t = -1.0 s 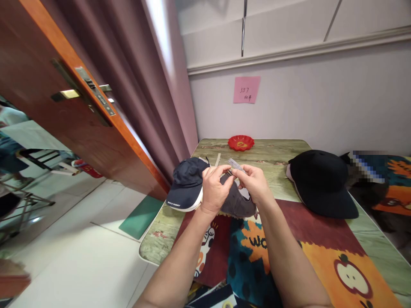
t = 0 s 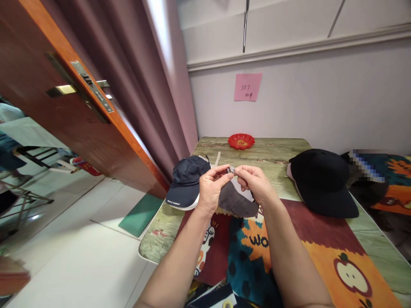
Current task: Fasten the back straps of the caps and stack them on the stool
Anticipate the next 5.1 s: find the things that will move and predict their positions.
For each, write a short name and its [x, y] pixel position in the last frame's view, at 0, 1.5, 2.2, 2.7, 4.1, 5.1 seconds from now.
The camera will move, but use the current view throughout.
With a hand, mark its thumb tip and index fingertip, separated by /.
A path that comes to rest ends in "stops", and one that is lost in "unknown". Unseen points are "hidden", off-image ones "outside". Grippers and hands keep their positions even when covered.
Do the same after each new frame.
grey cap with white lettering: [238, 198] [239, 199] [236, 201] [235, 201] [238, 206] [244, 206]
left hand: [234, 175]/[229, 166] [235, 178]/[230, 169] [234, 183]/[230, 173] [233, 182]/[228, 180] [234, 183]/[226, 188] [244, 188]/[240, 184]
right hand: [234, 169]/[237, 178] [233, 175]/[237, 183] [231, 175]/[233, 179] [228, 181]/[229, 178] [234, 189]/[232, 185] [245, 178]/[248, 183]

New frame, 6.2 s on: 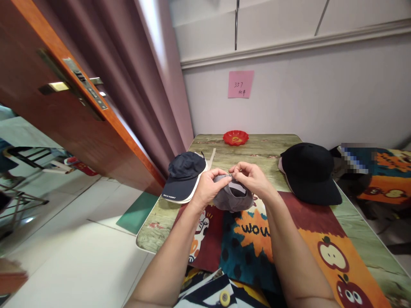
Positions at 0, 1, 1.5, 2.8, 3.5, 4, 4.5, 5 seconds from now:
left hand: [233, 178]/[230, 178] [228, 179]/[225, 177] [228, 180]/[225, 179] [220, 178]/[218, 178] [229, 175]/[224, 178] [225, 170]/[222, 182] [229, 176]/[223, 182] [229, 176]/[226, 180]
right hand: [233, 175]/[237, 178] [227, 177]/[226, 175] [224, 181]/[223, 177] [228, 180]/[228, 174] [231, 178]/[235, 184] [231, 172]/[237, 181] [228, 177]/[232, 185] [229, 174]/[232, 182]

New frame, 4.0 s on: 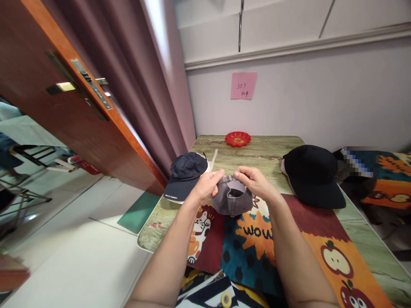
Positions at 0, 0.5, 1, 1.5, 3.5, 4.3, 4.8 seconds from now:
grey cap with white lettering: [232, 197] [235, 198] [234, 197] [234, 196] [227, 170] [329, 117] [311, 166]
left hand: [228, 171]/[225, 183] [232, 177]/[226, 183] [232, 178]/[229, 181] [231, 176]/[227, 182] [208, 152]/[222, 152] [239, 196]/[240, 197] [239, 197]/[240, 199]

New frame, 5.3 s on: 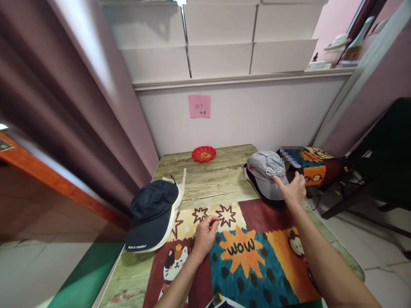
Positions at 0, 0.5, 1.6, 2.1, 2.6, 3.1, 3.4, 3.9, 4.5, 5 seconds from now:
grey cap with white lettering: [268, 173] [267, 174] [272, 181] stops
navy blue cap: [153, 212] [153, 212] [156, 216] [151, 213] [192, 200] [209, 200] [213, 193] [215, 224] [215, 229] [213, 234]
left hand: [218, 222]/[220, 223] [217, 226]/[222, 226] [150, 195]/[149, 191] [143, 186]/[145, 184] [178, 173]/[176, 171] [181, 178]/[194, 187] [197, 191]/[195, 178] [200, 212]/[195, 193] [202, 210]/[199, 207] [211, 207]/[204, 200]
right hand: [275, 178]/[296, 173] [260, 188]/[289, 175] [212, 198]/[215, 190] [211, 199]/[213, 191] [207, 201]/[199, 194] [226, 184]/[217, 182] [229, 193]/[226, 182] [225, 202]/[225, 197] [223, 196]/[226, 196] [206, 205]/[207, 202]

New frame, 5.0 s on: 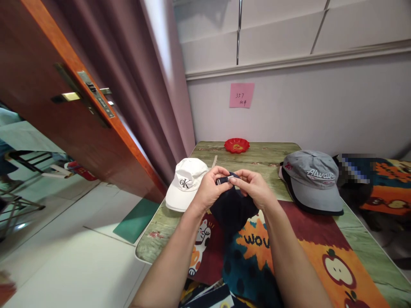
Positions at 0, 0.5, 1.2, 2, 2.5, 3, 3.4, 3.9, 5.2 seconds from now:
navy blue cap: [232, 207] [235, 198] [237, 200] [235, 200] [236, 204] [233, 200] stops
left hand: [236, 183]/[229, 176] [229, 179]/[232, 176] [226, 180]/[225, 174] [228, 181]/[226, 173] [229, 186]/[230, 179] [225, 185]/[225, 180] [226, 191]/[227, 187] [230, 191]/[230, 187] [229, 182]/[228, 185]
right hand: [231, 179]/[232, 180] [230, 174]/[234, 180] [243, 170]/[240, 175] [236, 179]/[236, 186] [232, 183]/[235, 191] [241, 184]/[242, 189] [235, 186]/[237, 192] [230, 188]/[233, 194] [235, 181]/[236, 184]

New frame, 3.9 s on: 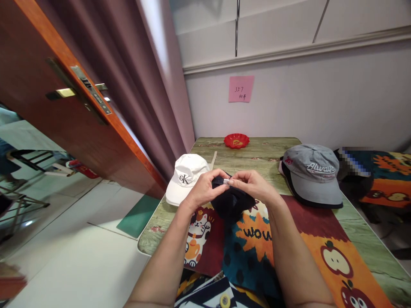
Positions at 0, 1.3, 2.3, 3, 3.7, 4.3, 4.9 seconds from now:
navy blue cap: [232, 198] [231, 196] [236, 192] [235, 184] [234, 187] [241, 171] [317, 159]
left hand: [228, 186]/[229, 182] [227, 176]/[227, 179] [231, 175]/[226, 182] [225, 170]/[219, 176] [210, 160]/[227, 157] [209, 157]/[230, 159] [233, 201]/[235, 201]
right hand: [228, 183]/[232, 188] [234, 176]/[234, 179] [241, 170]/[245, 182] [247, 184]/[247, 184] [258, 155]/[250, 159] [268, 189]/[266, 182] [340, 178]/[348, 174]

